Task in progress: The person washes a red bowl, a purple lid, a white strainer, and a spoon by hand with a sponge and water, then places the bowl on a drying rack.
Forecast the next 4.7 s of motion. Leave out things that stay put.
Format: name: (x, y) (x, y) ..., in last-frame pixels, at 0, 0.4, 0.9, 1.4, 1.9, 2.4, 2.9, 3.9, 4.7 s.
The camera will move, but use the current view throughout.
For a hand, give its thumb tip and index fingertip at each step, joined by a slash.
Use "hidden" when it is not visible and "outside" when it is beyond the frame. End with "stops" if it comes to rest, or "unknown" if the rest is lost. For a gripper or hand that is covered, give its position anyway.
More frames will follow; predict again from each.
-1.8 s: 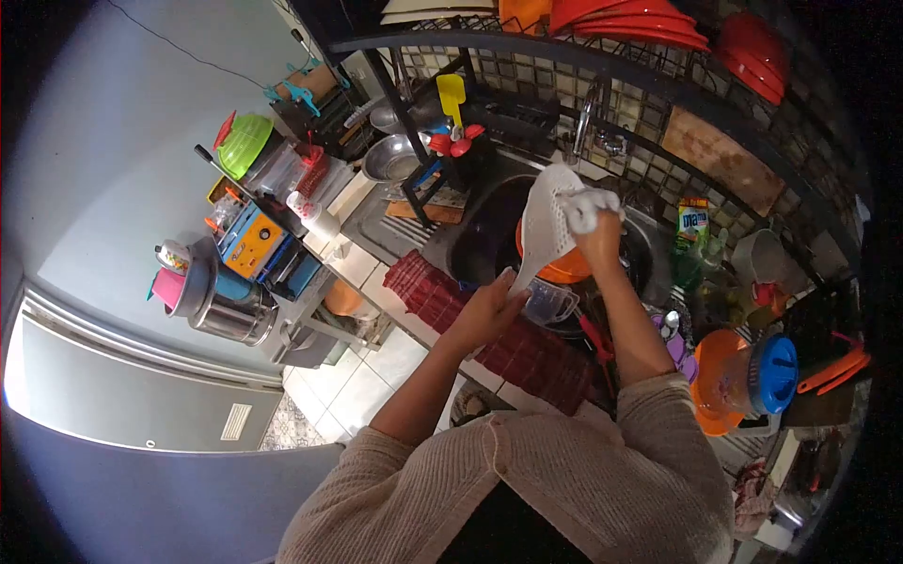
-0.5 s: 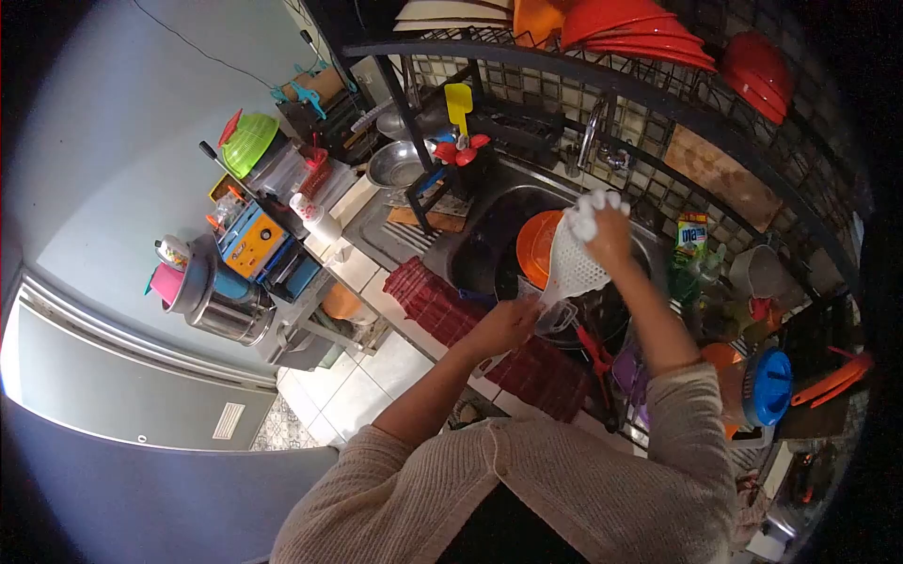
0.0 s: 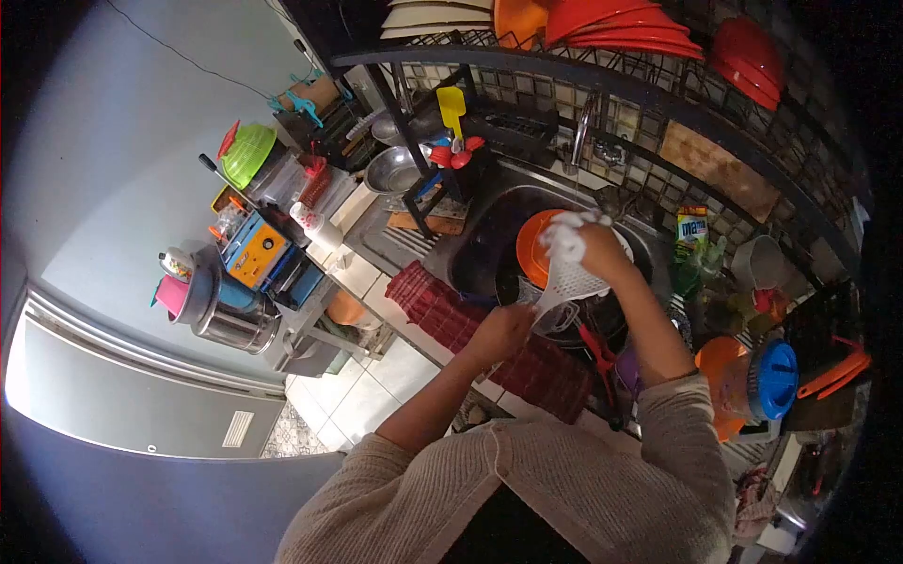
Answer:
white plastic strainer ladle: (570, 275) (568, 281) (545, 255) (540, 244) (529, 272) (533, 281) (547, 278) (560, 279) (534, 274)
soapy pink sponge: (567, 234) (577, 244) (580, 241) (578, 240) (609, 248) (610, 250) (611, 253) (589, 244) (590, 246)
pair of metal spoons: hidden hidden hidden hidden hidden (617, 232) (567, 228) (558, 244) (566, 267)
left hand: (533, 314)/(530, 322) (539, 321)/(536, 320) (518, 305)/(515, 316) (518, 311)/(520, 324) (507, 330)/(500, 333) (498, 330)/(493, 321) (538, 278)/(541, 277) (558, 265)/(553, 270) (564, 286)/(566, 278)
right hand: (559, 251)/(556, 242) (571, 244)/(573, 231) (566, 238)/(577, 236) (576, 222)/(572, 220) (610, 244)/(615, 244) (632, 233)/(639, 234) (594, 250)/(601, 252) (574, 232)/(580, 236) (570, 240)/(595, 211)

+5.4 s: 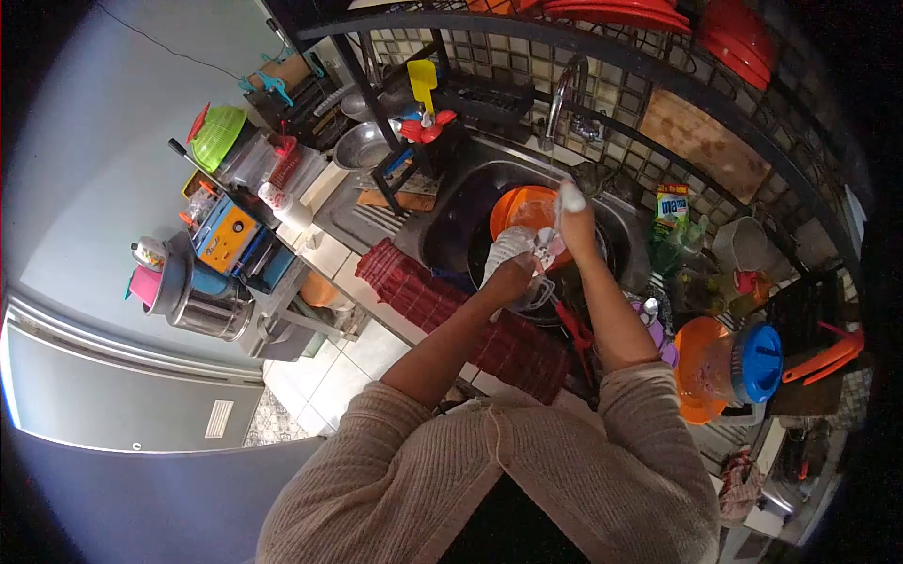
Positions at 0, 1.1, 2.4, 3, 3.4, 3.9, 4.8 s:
white plastic strainer ladle: (508, 250) (526, 257) (512, 247) (511, 247) (511, 245) (518, 257) (507, 250)
soapy pink sponge: (562, 219) (542, 219) (560, 243) (554, 229) (559, 241) (558, 232) (556, 219)
left hand: (537, 268)/(538, 268) (523, 264)/(524, 262) (526, 272)/(527, 268) (524, 268)/(524, 264) (525, 267)/(521, 267) (520, 251)/(523, 260) (536, 265)/(536, 265)
right hand: (549, 201)/(553, 199) (536, 219)/(545, 199) (558, 262)/(549, 237) (544, 238)/(549, 219) (558, 260)/(549, 237) (554, 222)/(552, 206) (553, 197)/(545, 208)

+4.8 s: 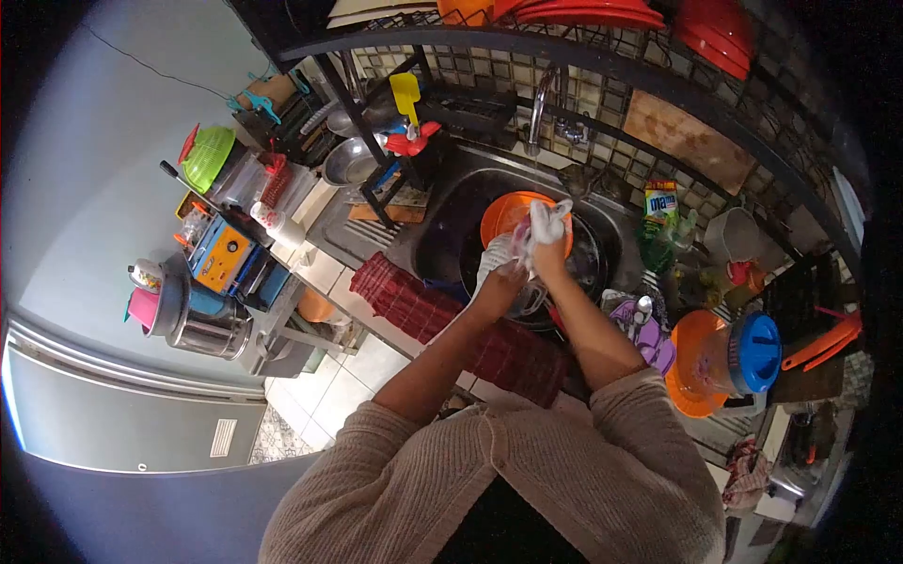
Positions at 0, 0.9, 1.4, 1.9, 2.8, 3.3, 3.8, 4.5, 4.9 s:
white plastic strainer ladle: (497, 258) (502, 263) (491, 262) (492, 258) (501, 236) (508, 258) (484, 221) (466, 231) (475, 237)
soapy pink sponge: (543, 224) (635, 226) (494, 236) (692, 276) (705, 270) stops
pair of metal spoons: (521, 251) (473, 233) (484, 264) (491, 207) (520, 182) (513, 186) (521, 184) (512, 197) (530, 195)
chrome faucet handle: (573, 131) (573, 131) (573, 131) (573, 131) (593, 154) (570, 132) stops
left hand: (526, 271)/(526, 270) (467, 264)/(471, 278) (487, 254)/(497, 265) (481, 230)/(491, 232) (513, 198)/(517, 203) (528, 202)/(534, 204) (522, 201)/(525, 194) (509, 201)/(516, 212) (530, 191)/(537, 199)
right hand: (540, 203)/(533, 214) (639, 195)/(630, 207) (474, 232)/(481, 234) (708, 260)/(700, 257) (573, 145)/(578, 147) (509, 187)/(517, 187) (526, 176)/(527, 185) (534, 170)/(536, 165) (538, 203)/(529, 226)

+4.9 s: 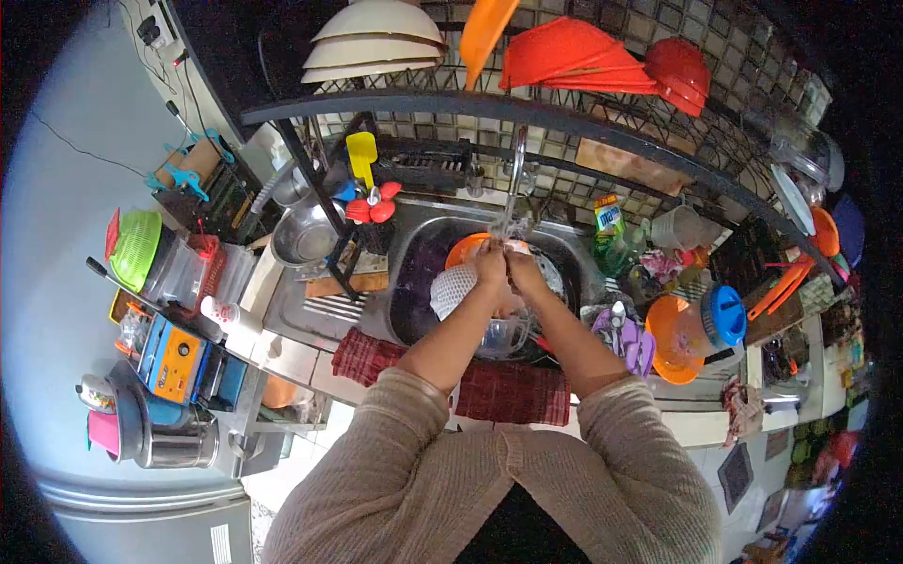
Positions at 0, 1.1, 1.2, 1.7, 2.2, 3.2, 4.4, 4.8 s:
pair of metal spoons: (498, 240) (503, 282) (503, 280) (497, 295) (507, 282) (504, 280) (512, 287) (504, 297)
left hand: (497, 236)/(503, 241) (492, 235)/(510, 249) (497, 235)/(511, 250) (486, 252)/(489, 251) (483, 245)/(501, 250) (486, 238)/(500, 240) (500, 239)/(510, 244) (482, 242)/(494, 244)
right hand: (509, 246)/(503, 269) (535, 189)/(532, 179) (533, 184)/(532, 172) (474, 234)/(470, 236) (488, 225)/(487, 234) (504, 239)/(498, 242) (499, 228)/(502, 240) (502, 245)/(497, 239)

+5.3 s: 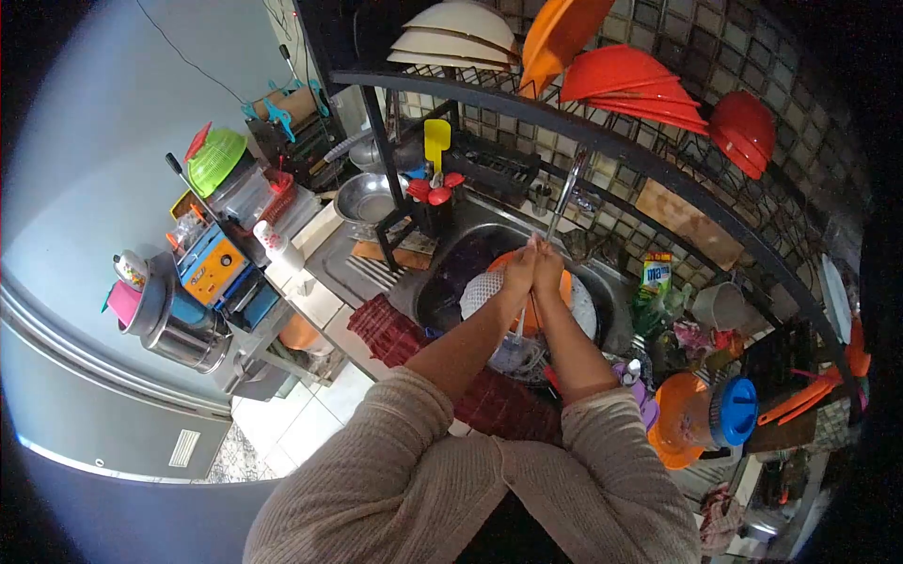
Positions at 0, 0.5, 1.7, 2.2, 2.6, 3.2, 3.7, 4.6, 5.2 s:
pair of metal spoons: (523, 307) (542, 294) (536, 309) (535, 305) (529, 313) (518, 307) (469, 316) (486, 331) (496, 328)
single metal spoon: hidden hidden hidden hidden (630, 369) (621, 340) (527, 275) (541, 294) (540, 283)
left hand: (535, 250)/(539, 253) (537, 271)/(542, 268) (533, 270)/(535, 275) (534, 270)/(538, 273) (531, 265)/(533, 270) (511, 269)/(517, 273) (456, 286)/(466, 288) (472, 299)/(483, 299) (478, 301)/(491, 301)
right hand: (534, 240)/(529, 250) (543, 275)/(536, 266) (524, 241)/(535, 253) (526, 242)/(532, 247) (626, 356)/(632, 353) (614, 349)/(623, 349) (525, 270)/(524, 267) (540, 286)/(537, 291) (539, 260)/(527, 271)

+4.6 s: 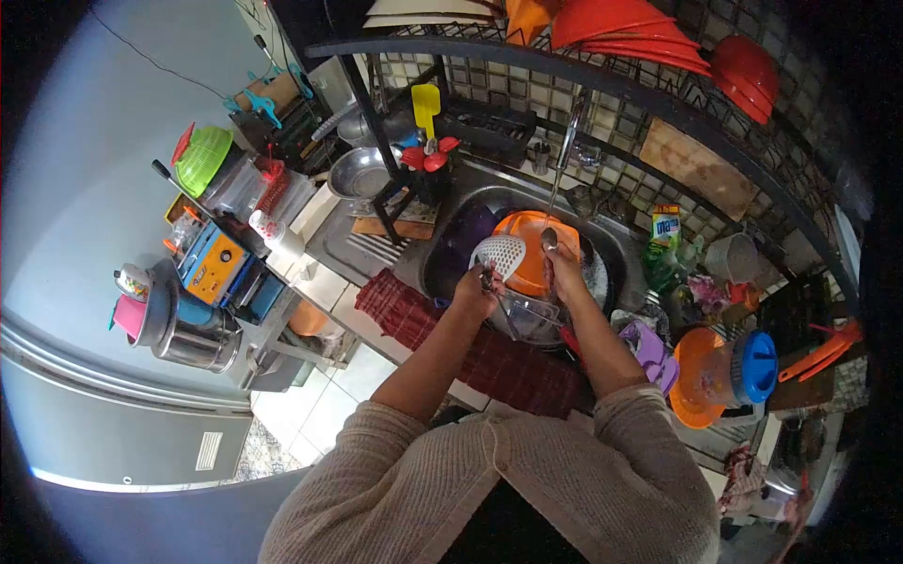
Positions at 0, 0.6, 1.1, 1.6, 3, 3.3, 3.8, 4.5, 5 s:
single metal spoon: (550, 254) (548, 242) (546, 221) (543, 210) (537, 242) (542, 225) stops
right hand: (548, 246)/(545, 251) (545, 219)/(534, 231) (548, 197)/(545, 225) (542, 192)/(533, 201) (535, 219)/(531, 215) (538, 201)/(536, 217) (531, 209)/(528, 211) (533, 201)/(527, 221) (538, 218)/(533, 223)

